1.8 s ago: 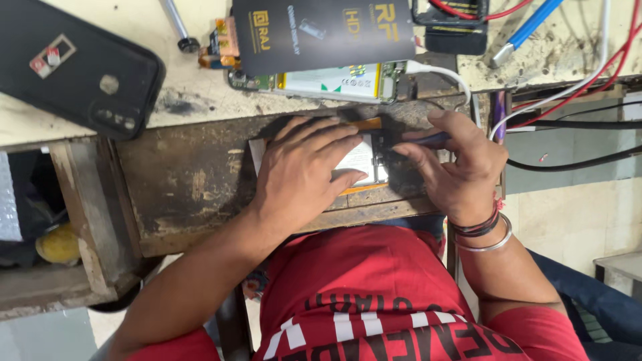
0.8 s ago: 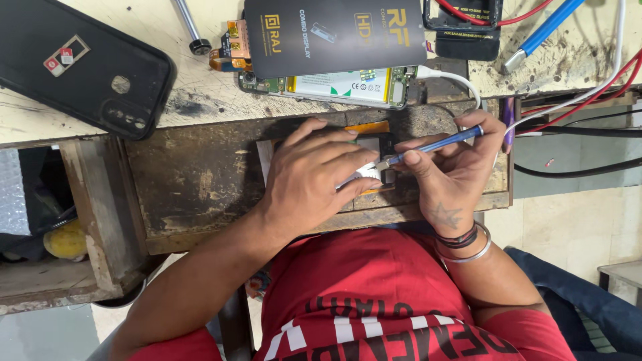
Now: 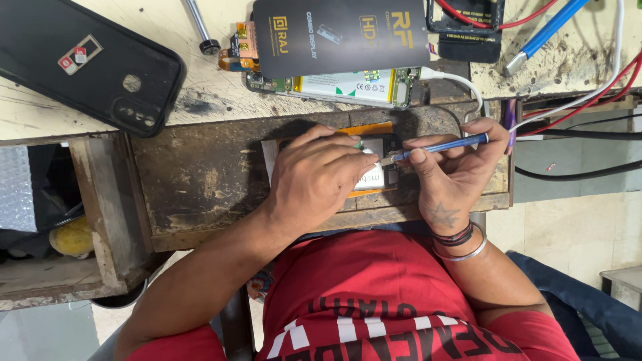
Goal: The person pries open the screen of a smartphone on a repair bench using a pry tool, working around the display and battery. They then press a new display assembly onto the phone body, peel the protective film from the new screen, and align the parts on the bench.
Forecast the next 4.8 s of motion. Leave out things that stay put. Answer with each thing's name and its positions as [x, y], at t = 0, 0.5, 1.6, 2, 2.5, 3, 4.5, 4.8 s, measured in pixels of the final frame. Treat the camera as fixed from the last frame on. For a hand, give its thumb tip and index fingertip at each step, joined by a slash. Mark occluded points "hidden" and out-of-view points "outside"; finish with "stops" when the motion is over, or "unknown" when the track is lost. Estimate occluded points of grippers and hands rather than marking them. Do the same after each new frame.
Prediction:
blue precision screwdriver: [435, 148] [437, 148] [437, 156] [449, 162] [447, 199] [436, 197] [419, 190] [420, 188]
left hand: [363, 164]/[370, 159] [372, 167]/[368, 157] [363, 163]/[367, 156] [371, 174]/[372, 144] [371, 174]/[371, 141] stops
right hand: [415, 148]/[464, 132] [416, 148]/[466, 134] [412, 157]/[467, 145] [430, 160]/[485, 149] [427, 202]/[476, 184] [414, 200]/[457, 181] [406, 188]/[422, 177] [397, 189]/[428, 167]

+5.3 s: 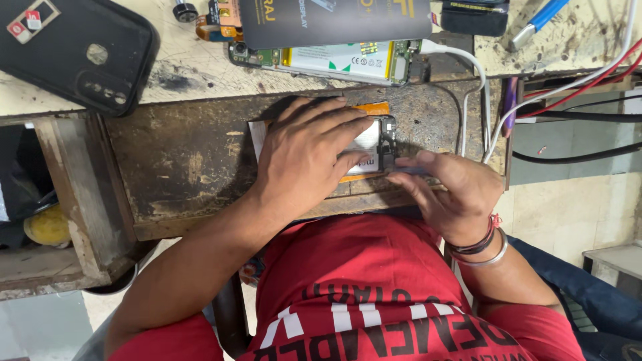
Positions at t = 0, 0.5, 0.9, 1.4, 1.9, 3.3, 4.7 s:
blue precision screwdriver: [415, 170] [434, 151] [431, 131] [433, 136] [444, 134] [454, 136] [421, 136]
left hand: [366, 158]/[366, 119] [365, 159]/[367, 121] [374, 162]/[368, 138] [358, 141]/[362, 137] [363, 138]/[356, 133] [365, 157]/[359, 112] [364, 159]/[358, 115]
right hand: [390, 174]/[420, 146] [413, 160]/[458, 122] [413, 134]/[461, 115] [408, 142]/[458, 127] [430, 136]/[480, 126] [436, 138]/[495, 114] [394, 138]/[427, 108]

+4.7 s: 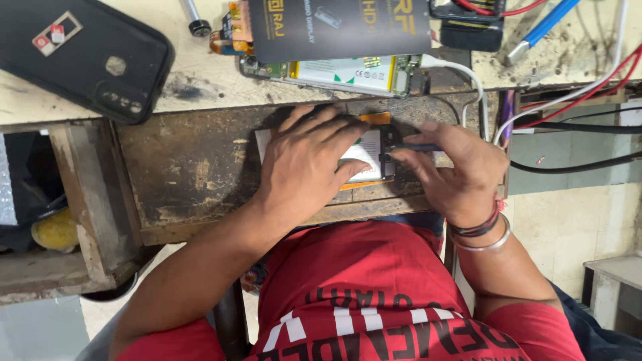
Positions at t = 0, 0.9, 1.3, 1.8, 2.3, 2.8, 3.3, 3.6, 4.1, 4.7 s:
blue precision screwdriver: [421, 147] [420, 144] [408, 152] [404, 154] [407, 155] [411, 155] [414, 153] [416, 154] [479, 166] [439, 129]
right hand: [395, 149]/[427, 121] [395, 141]/[418, 114] [397, 155]/[408, 129] [396, 152]/[406, 130] [392, 155]/[402, 140] [390, 156]/[413, 133] [391, 156]/[425, 132] [392, 156]/[426, 132] [420, 163]/[480, 154] [453, 140]/[458, 128]

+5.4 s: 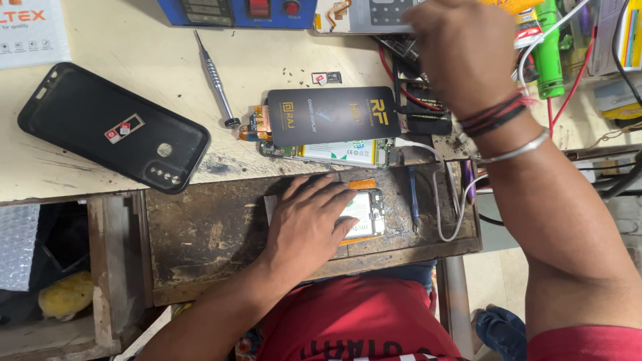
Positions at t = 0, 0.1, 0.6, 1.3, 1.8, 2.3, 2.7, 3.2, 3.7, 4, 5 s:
light blue phone back cover: [373, 14] [373, 14] [373, 13] [404, 225] [355, 227] [315, 205] [329, 197] [334, 185] [342, 182] [340, 186] [329, 188]
left hand: [354, 220]/[350, 193] [355, 218]/[351, 192] [352, 217]/[349, 192] [300, 184]/[298, 170] [292, 216]/[306, 206] [248, 217]/[247, 206] [270, 214]/[263, 206] [275, 209]/[266, 204] [287, 213]/[279, 207] [286, 211]/[284, 200] [285, 201]/[280, 192]
right hand: [433, 24]/[418, 22] outside [416, 35]/[421, 43] [449, 210]/[444, 195] [383, 200]/[367, 201] [360, 243]/[365, 186] [374, 242]/[371, 193] [359, 226]/[362, 210] [299, 223]/[303, 213] [327, 218]/[328, 210] [326, 210]/[319, 201]

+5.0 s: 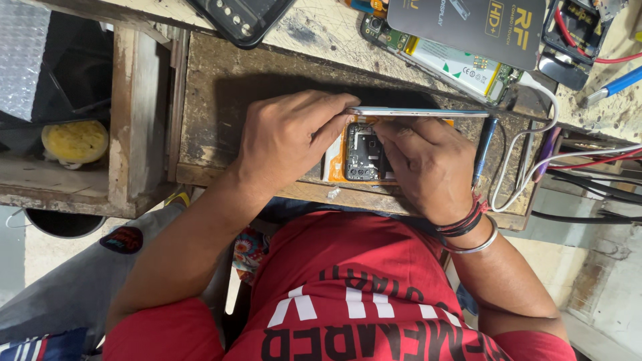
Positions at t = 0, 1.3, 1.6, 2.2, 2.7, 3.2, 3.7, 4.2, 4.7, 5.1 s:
opened smartphone body with white battery: [386, 155] [386, 155] [386, 155] [386, 155] [386, 155] hidden hidden hidden hidden [415, 162]
light blue phone back cover: [416, 112] [420, 120] [421, 122] [423, 139] [419, 155] [414, 160] [408, 158] [406, 156] [407, 155] [413, 147]
left hand: [350, 114]/[351, 100] [352, 120]/[354, 104] [349, 124]/[354, 109] [353, 141]/[366, 126] [353, 141]/[373, 135] [354, 133]/[367, 123] [361, 190]/[376, 145] [354, 184]/[378, 162] [359, 169]/[385, 150] [367, 150]/[394, 133]
right hand: [384, 140]/[381, 127] [400, 172]/[378, 133] [399, 176]/[378, 134] [441, 184]/[467, 143] [432, 196]/[434, 141] [430, 198]/[422, 156] [425, 198]/[417, 152] [416, 192]/[419, 146] [424, 189]/[425, 150] [451, 176]/[444, 139]

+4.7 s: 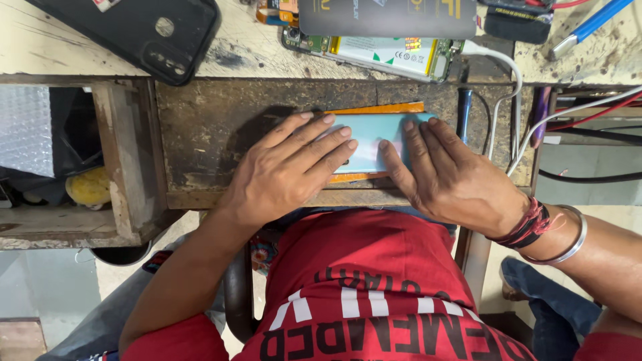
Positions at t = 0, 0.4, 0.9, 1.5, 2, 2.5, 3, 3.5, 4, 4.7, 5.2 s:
opened smartphone body with white battery: hidden [374, 150] [385, 154] [382, 154] [397, 164] [399, 166] [411, 176] [411, 180] [396, 190] [376, 174] [359, 172]
light blue phone back cover: [375, 143] [374, 135] [384, 149] [381, 149] [396, 156] [398, 157] [410, 162] [405, 167] [393, 165] [381, 158] [364, 158]
left hand: [330, 165]/[349, 142] [329, 146]/[349, 125] [335, 149]/[348, 138] [346, 158]/[360, 135] [369, 161]/[384, 149] [362, 156]/[384, 148] [386, 162]/[396, 152] [395, 170]/[400, 153] [401, 193]/[393, 174] [359, 182]/[349, 161] [325, 174]/[314, 151]
right hand: [402, 174]/[391, 135] [424, 157]/[403, 121] [415, 160]/[417, 137] [412, 160]/[413, 141] [417, 172]/[424, 148] [430, 174]/[432, 154] [431, 177]/[432, 162] [441, 179]/[445, 162] [423, 190]/[431, 167] [406, 173]/[415, 144] [401, 167]/[407, 141]

